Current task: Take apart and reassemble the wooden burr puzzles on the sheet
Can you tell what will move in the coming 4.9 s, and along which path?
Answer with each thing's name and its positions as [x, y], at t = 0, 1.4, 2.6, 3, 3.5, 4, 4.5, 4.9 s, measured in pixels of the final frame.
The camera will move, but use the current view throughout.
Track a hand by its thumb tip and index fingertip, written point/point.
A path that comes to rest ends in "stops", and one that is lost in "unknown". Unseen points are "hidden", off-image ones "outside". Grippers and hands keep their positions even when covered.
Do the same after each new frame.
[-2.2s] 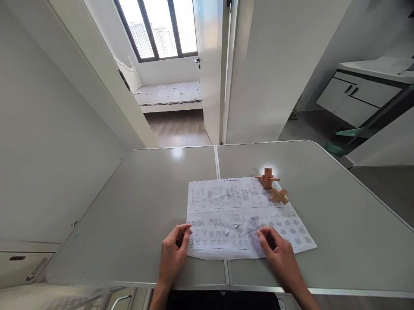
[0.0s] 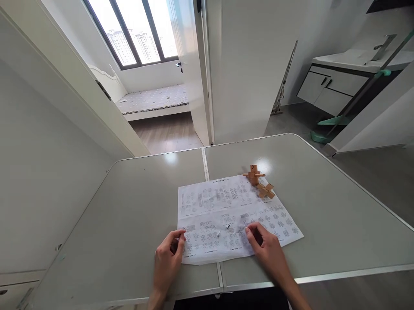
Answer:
notched flat wooden puzzle piece: [254, 174] [254, 174] [216, 205] [212, 235] [212, 263] [219, 265] [219, 262] [216, 254]
notched flat wooden puzzle piece: [254, 177] [254, 177] [218, 210] [213, 238] [213, 263] [216, 264] [215, 264] [212, 257]
slotted flat wooden puzzle piece: [254, 175] [254, 175] [218, 209] [211, 238] [212, 262] [219, 264] [219, 264] [216, 258]
left hand: [185, 236]/[186, 234] [184, 237]/[186, 235] [183, 240]/[186, 239] [207, 271]/[197, 233] [225, 303]/[214, 239] [230, 293]/[216, 240] [233, 296]/[216, 240] [230, 292]/[213, 233]
right hand: [247, 229]/[247, 236] [241, 216]/[243, 224] [217, 215]/[220, 227] [216, 244]/[216, 254] [214, 268]/[214, 281] [224, 255]/[233, 277] [223, 253]/[225, 274] [222, 250]/[222, 276]

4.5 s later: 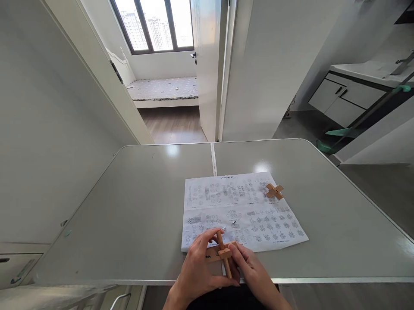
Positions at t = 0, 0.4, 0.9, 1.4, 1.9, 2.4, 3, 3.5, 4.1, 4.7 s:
notched flat wooden puzzle piece: [224, 252] [222, 244] [224, 242] [225, 245] [224, 253] [205, 249] [192, 202] [194, 195] stops
notched flat wooden puzzle piece: [219, 254] [217, 248] [217, 245] [216, 242] [219, 238] [226, 235] [235, 232] [234, 231] [235, 230] [238, 237]
slotted flat wooden puzzle piece: [224, 255] [221, 249] [221, 247] [221, 245] [224, 238] [230, 237] [237, 236] [237, 235] [237, 235] [239, 241]
left hand: [236, 286]/[223, 232] [233, 281]/[220, 224] [231, 279]/[224, 238] [229, 272]/[225, 241] [226, 262]/[227, 249] [209, 252]/[212, 246] [193, 203]/[195, 197] [195, 193]/[196, 191] [206, 203]/[208, 202] [231, 225]/[231, 236]

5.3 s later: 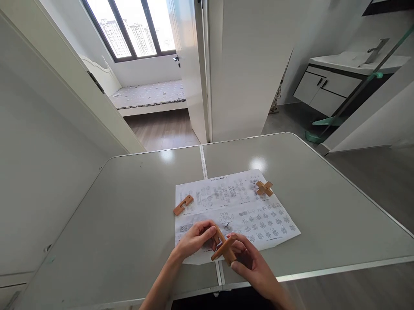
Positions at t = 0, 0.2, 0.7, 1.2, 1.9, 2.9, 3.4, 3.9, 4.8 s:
slotted flat wooden puzzle piece: [223, 248] [224, 250] [227, 251] [229, 252] [231, 255] [232, 250] [232, 251] [232, 252] [233, 254]
right hand: [233, 264]/[227, 238] [233, 260]/[228, 239] [233, 258]/[231, 244] [233, 257]/[233, 246] [234, 255]/[235, 248] [235, 250]/[230, 249] [234, 252]/[231, 253] [234, 253]/[229, 251] [235, 254]/[233, 253]

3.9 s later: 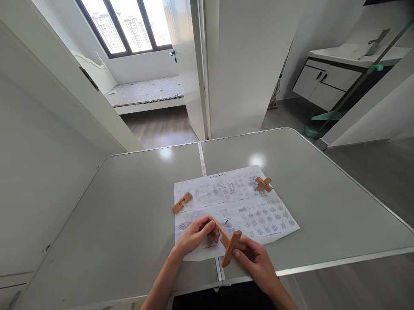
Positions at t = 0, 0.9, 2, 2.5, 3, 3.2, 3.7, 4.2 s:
notched flat wooden puzzle piece: [224, 237] [224, 237] [226, 238] [227, 238] [226, 234] [218, 238] [218, 240] [210, 248]
slotted flat wooden puzzle piece: [231, 249] [231, 250] [235, 252] [238, 251] [256, 247] [249, 240] [233, 243] [230, 244]
left hand: [215, 222]/[217, 233] [217, 223]/[219, 234] [218, 225]/[221, 236] [219, 226]/[221, 236] [214, 222]/[216, 231] [212, 219]/[213, 230] [218, 225]/[219, 218] [224, 234]/[222, 236]
right hand: [232, 250]/[228, 248] [233, 251]/[232, 249] [236, 252]/[230, 245] [239, 249]/[232, 249] [256, 236]/[244, 236] [250, 229]/[240, 233] [232, 238]/[226, 240] [225, 244]/[221, 245]

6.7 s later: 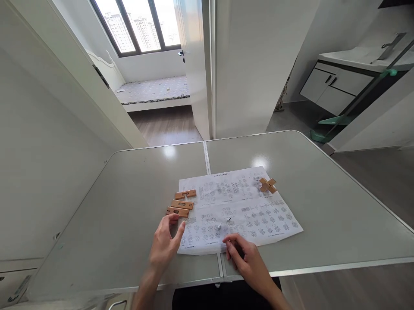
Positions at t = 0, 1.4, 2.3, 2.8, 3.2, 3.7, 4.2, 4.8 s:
square-bar wooden burr puzzle: [268, 186] [219, 248] [221, 285] outside [235, 303] [233, 287] [234, 287] [230, 284]
left hand: [185, 222]/[180, 218] [200, 261]/[203, 238] outside/[223, 260] outside/[258, 308] unknown
right hand: [227, 243]/[223, 248] [220, 258]/[226, 271] [220, 304]/[215, 302] unknown

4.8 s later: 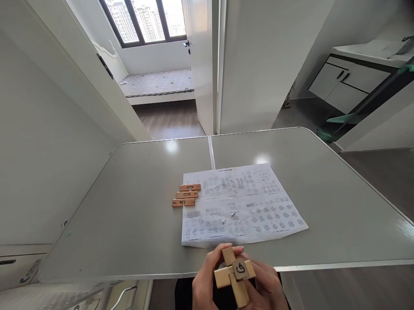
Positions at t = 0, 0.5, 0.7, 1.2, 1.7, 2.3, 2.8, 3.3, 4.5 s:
square-bar wooden burr puzzle: [235, 275] [222, 257] [227, 263] [235, 249] [224, 257] [231, 264] [229, 265] [225, 267] [233, 276]
left hand: outside/[228, 247] [222, 262]/[234, 250] [220, 255]/[237, 258] [236, 277]/[223, 231] [240, 285]/[227, 236] [251, 296]/[233, 244] [234, 284]/[229, 243] [226, 266]/[229, 247] [240, 295]/[237, 251]
right hand: [235, 273]/[230, 284] [228, 283]/[230, 260] [226, 289]/[228, 240] [247, 241]/[232, 246] [238, 265]/[227, 247] [238, 289]/[219, 279] [235, 277]/[220, 275] [230, 277]/[226, 284] [241, 281]/[228, 278]

